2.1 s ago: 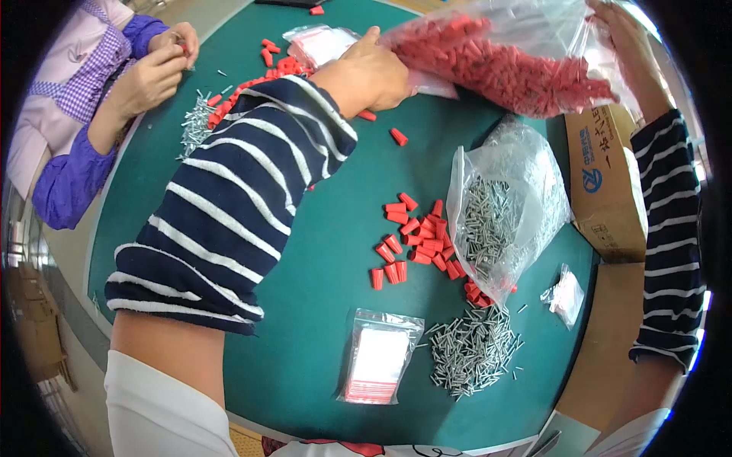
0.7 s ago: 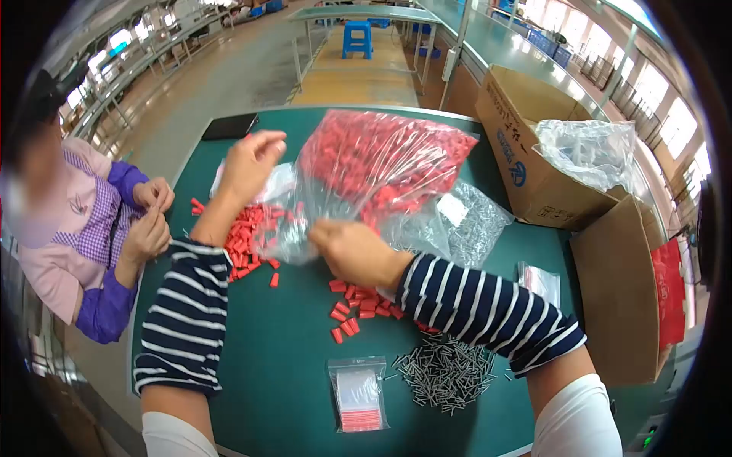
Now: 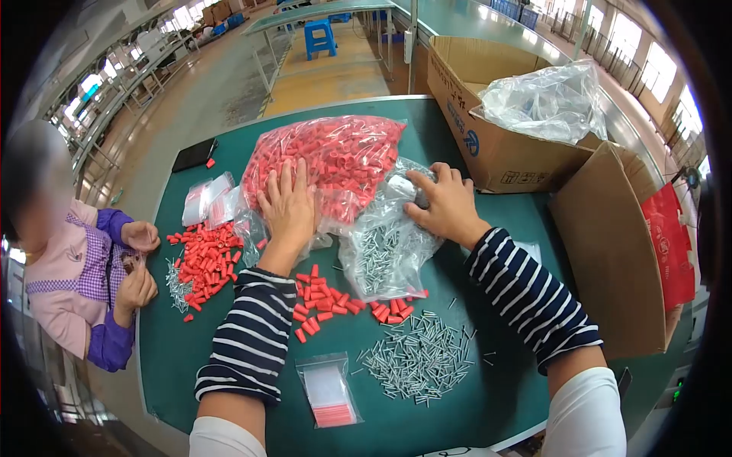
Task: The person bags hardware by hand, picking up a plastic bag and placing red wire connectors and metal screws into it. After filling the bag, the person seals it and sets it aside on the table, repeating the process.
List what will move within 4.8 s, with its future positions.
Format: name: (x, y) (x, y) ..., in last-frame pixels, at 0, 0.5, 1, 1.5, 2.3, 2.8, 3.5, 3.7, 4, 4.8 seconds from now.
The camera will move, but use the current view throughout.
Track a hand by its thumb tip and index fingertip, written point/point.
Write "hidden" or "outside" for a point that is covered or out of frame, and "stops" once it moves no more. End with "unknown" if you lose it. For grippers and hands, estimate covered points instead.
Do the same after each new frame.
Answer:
large clear bag of red wire connectors: (320, 171) (318, 183) (315, 204) (315, 204) (298, 182) (279, 182) (311, 175) (288, 182) stops
clear bag of metal screws: (389, 234) (422, 216) (435, 201) stops
left hand: (311, 191)/(301, 161) (327, 208)/(315, 181) (339, 398)/(320, 364) (309, 342)/(279, 316) (259, 273)/(251, 262) (273, 255)/(261, 245) (271, 250)/(266, 263) (277, 259)/(269, 270) (283, 265)/(276, 274) (292, 239)/(274, 230)
right hand: (411, 209)/(412, 177) (446, 199)/(452, 169) (417, 406)/(411, 361) (447, 380)/(477, 326) (318, 265)/(305, 240) (268, 215)/(275, 215) (295, 175)/(294, 174) (267, 177)/(273, 170) (268, 183)/(262, 174) (302, 242)/(303, 239)

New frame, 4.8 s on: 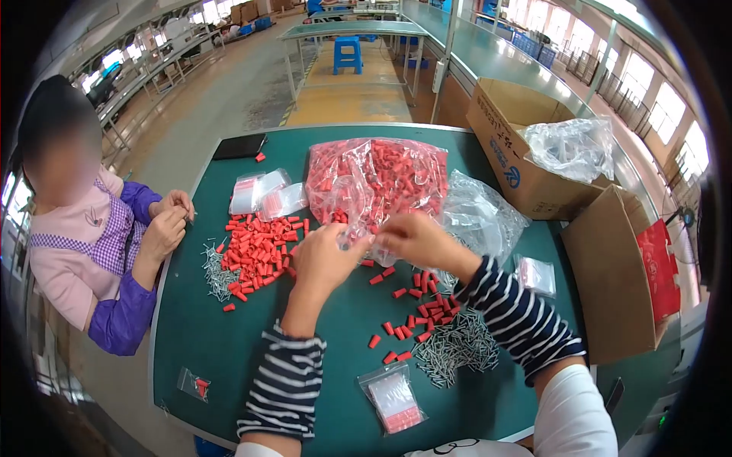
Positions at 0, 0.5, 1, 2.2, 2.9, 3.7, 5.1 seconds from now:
large clear bag of red wire connectors: (375, 186) (387, 181) (388, 179) (394, 174) (383, 180) (375, 180) (376, 185)
left hand: (369, 237)/(344, 228) (342, 214)/(346, 208) (351, 209)/(346, 196) (341, 214)/(342, 211) (372, 212)/(361, 229) (375, 234)/(359, 251) (359, 256)/(357, 245)
right hand: (381, 241)/(379, 239) (357, 226)/(355, 217) (350, 203)/(356, 202) (368, 204)/(359, 197) (358, 184)/(361, 184) (349, 168)/(360, 173) (361, 223)/(361, 208)

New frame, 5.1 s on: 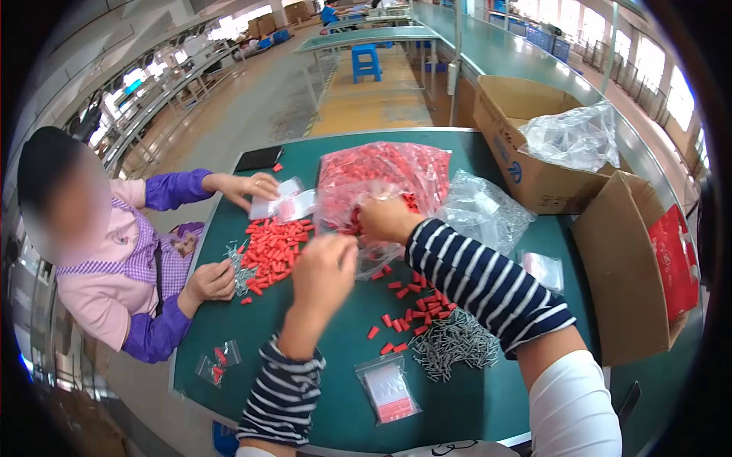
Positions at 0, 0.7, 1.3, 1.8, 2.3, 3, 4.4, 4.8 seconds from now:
clear pack of small zip bags: (388, 390) (378, 412) (370, 408) (370, 408) (370, 408) (370, 408) (426, 361) (434, 353)
heap of red wire connectors: (377, 215) (359, 260) (380, 310) (394, 324) (387, 333) (408, 319) stops
left hand: (353, 251)/(351, 242) (379, 402)/(374, 380) (349, 279)/(355, 267) (388, 282)/(377, 274) (376, 345)/(360, 315) (388, 337)/(369, 305) (412, 379)/(407, 370) (413, 382)/(414, 372)
right hand: (366, 224)/(366, 210) (359, 271)/(360, 255) (380, 354)/(373, 333) (452, 337)/(451, 310) (422, 368)/(426, 322) (458, 367)/(468, 330) (471, 368)/(457, 355) (479, 345)/(467, 332)

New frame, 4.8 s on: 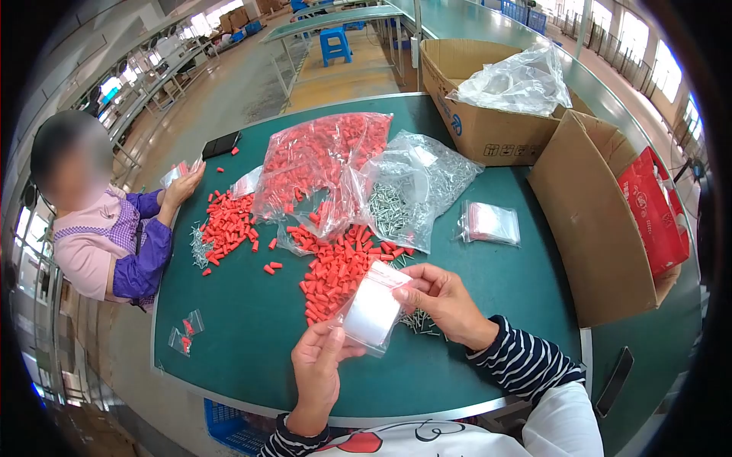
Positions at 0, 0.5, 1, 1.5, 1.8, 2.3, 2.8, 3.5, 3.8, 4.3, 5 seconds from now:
clear pack of small zip bags: (373, 308) (373, 344) (335, 324) (347, 342) (349, 356) (298, 360) (332, 376) (315, 358) (322, 360) (319, 354) (327, 341)
left hand: (336, 332)/(340, 323) (343, 347)/(328, 312) (295, 333)/(290, 328) (345, 363)/(342, 354) (348, 366)/(341, 354) (276, 379)/(272, 367) (302, 388)/(302, 383) (318, 378)/(316, 371) (321, 373)/(318, 370) (320, 373)/(310, 364) (287, 357)/(273, 356)
right hand: (400, 292)/(391, 280) (390, 309)/(374, 308) (388, 333)/(378, 320) (374, 372)/(362, 354) (380, 367)/(366, 347) (375, 358)/(362, 348) (336, 384)/(323, 334) (322, 383)/(313, 367) (323, 370)/(318, 363) (314, 378)/(311, 362) (311, 375)/(312, 368)

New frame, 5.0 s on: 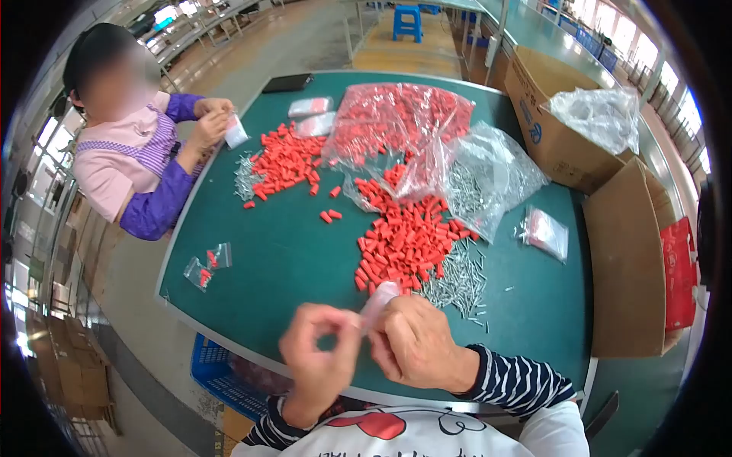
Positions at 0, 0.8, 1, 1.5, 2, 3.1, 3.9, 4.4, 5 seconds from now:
clear pack of small zip bags: (379, 306) (384, 329) (386, 329) (389, 332) (381, 342) (381, 346) (383, 341) (379, 342) (394, 344)
left hand: (343, 316)/(330, 311) (358, 356)/(347, 318) (375, 356)/(368, 307) (380, 360)/(374, 326) (380, 360)/(383, 339) (390, 365)/(377, 341) (374, 346)/(389, 336) (374, 340)/(385, 333) (387, 331)/(405, 334)
right hand: (371, 340)/(380, 332) (419, 344)/(414, 333) (417, 343)/(411, 334) (403, 354)/(405, 334) (406, 358)/(402, 338) (398, 363)/(400, 344) (398, 358)/(401, 342) (401, 353)/(403, 339) (407, 360)/(415, 345)

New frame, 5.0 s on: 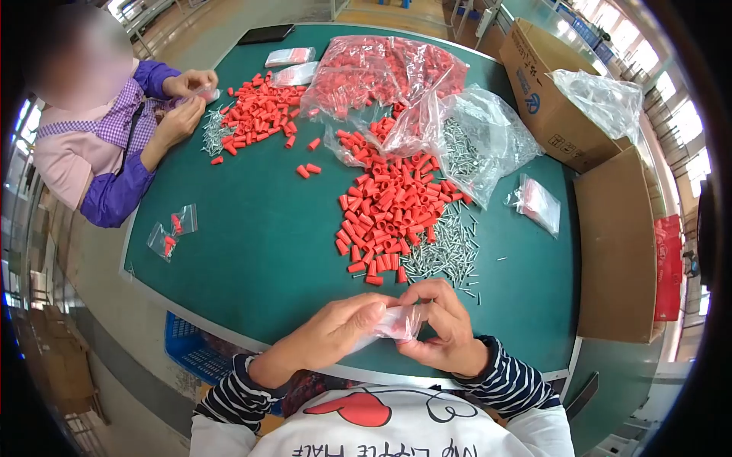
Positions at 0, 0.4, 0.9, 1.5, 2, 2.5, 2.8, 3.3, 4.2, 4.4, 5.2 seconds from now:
clear pack of small zip bags: (392, 323) (408, 316) (427, 317) (409, 299) (459, 329) (459, 329) (459, 329) (458, 322) (439, 332) (444, 334) (455, 359)
stack of small red-striped zip bags: hidden (444, 309) (449, 307) (487, 271) (471, 334) (415, 307) (377, 326) (395, 339) (398, 351) (400, 353) (391, 346)
left hand: (379, 305)/(396, 307) (380, 289)/(399, 301) (392, 341)/(414, 306) (394, 315)/(404, 289) (419, 316)/(415, 273) (427, 279)/(434, 253) (381, 282)/(392, 294) (413, 343)/(404, 321) (412, 360)/(406, 336) (415, 361)/(408, 334) (406, 291)/(440, 296)
right hand: (399, 337)/(411, 321) (433, 317)/(440, 304) (437, 320)/(439, 303) (490, 273)/(489, 262) (478, 336)/(469, 318) (446, 298)/(458, 260) (462, 323)/(466, 311) (450, 334)/(444, 324) (430, 352)/(435, 340) (439, 347)/(442, 338) (430, 341)/(426, 329)

